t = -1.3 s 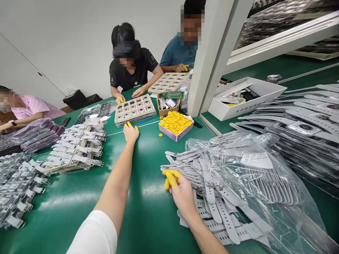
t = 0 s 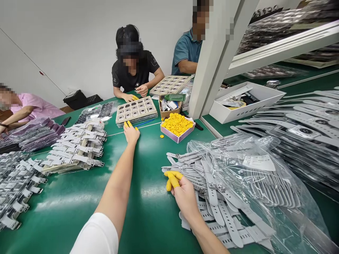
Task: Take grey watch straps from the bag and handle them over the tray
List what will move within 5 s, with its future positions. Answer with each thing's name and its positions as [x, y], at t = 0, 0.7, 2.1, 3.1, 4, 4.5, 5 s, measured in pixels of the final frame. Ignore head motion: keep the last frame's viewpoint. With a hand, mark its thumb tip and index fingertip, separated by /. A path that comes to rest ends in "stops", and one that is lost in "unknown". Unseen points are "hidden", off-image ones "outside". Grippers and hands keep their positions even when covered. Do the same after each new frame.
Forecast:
left hand: [135, 128]/[130, 125] [136, 128]/[129, 123] [134, 124]/[128, 121] [139, 124]/[128, 120] [145, 125]/[128, 119] stops

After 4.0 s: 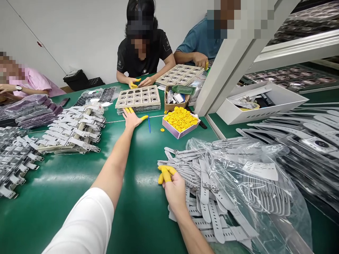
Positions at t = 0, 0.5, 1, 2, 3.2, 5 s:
clear plastic tray of watch cases: [139, 108] [139, 108] [139, 108] [136, 106] [130, 143] hidden
left hand: [146, 115]/[129, 107] [146, 116]/[129, 107] [146, 116]/[129, 108] [140, 118]/[139, 113] [152, 158]/[150, 151] unknown
right hand: [161, 167]/[159, 168] [160, 168]/[159, 168] [161, 168]/[158, 168] [160, 171]/[158, 168] [160, 172]/[159, 168] [169, 174]/[170, 165]

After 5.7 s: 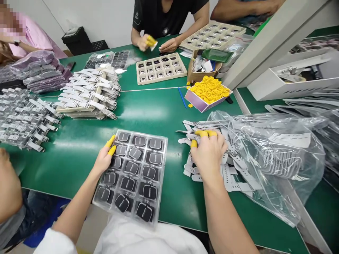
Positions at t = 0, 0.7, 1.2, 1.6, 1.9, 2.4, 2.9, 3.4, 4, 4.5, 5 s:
grey watch strap: [191, 133] [216, 144] [186, 146] [167, 147] [170, 153] [168, 153] [167, 153] [171, 152] [169, 153] [173, 154] [175, 160]
black-faced watch case: [155, 144] [160, 139] [163, 135] [160, 129] [166, 134] [171, 140] [171, 140] [167, 137] [171, 140] [170, 141] [165, 138]
left hand: [115, 148]/[114, 137] [158, 151]/[160, 148] [159, 139]/[160, 138] [158, 136]/[160, 131] [161, 139]/[171, 134] [161, 145]/[175, 140] [162, 145]/[175, 139] [162, 142]/[173, 136] [164, 145]/[175, 138] [166, 147]/[173, 143] [167, 144]/[167, 140]
right hand: [195, 140]/[194, 134] [204, 140]/[209, 140] [206, 142]/[196, 143] [163, 148]/[166, 148] [167, 148]/[167, 151] [166, 148]/[168, 154] [167, 148]/[167, 154] [169, 146]/[171, 153] [169, 145]/[172, 155] [170, 145]/[175, 155] [170, 144]/[169, 151]

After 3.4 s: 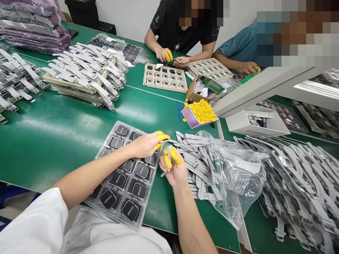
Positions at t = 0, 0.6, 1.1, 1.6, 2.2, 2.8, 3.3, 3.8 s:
grey watch strap: [169, 156] [168, 156] [170, 158] [171, 164] [163, 158] [164, 163] [165, 163] [171, 160]
left hand: [160, 144]/[171, 141] [160, 148]/[172, 144] [163, 150]/[169, 148] [167, 147]/[167, 143] [163, 144]/[171, 139] [160, 144]/[174, 141] [159, 146]/[176, 143] [163, 150]/[173, 144]

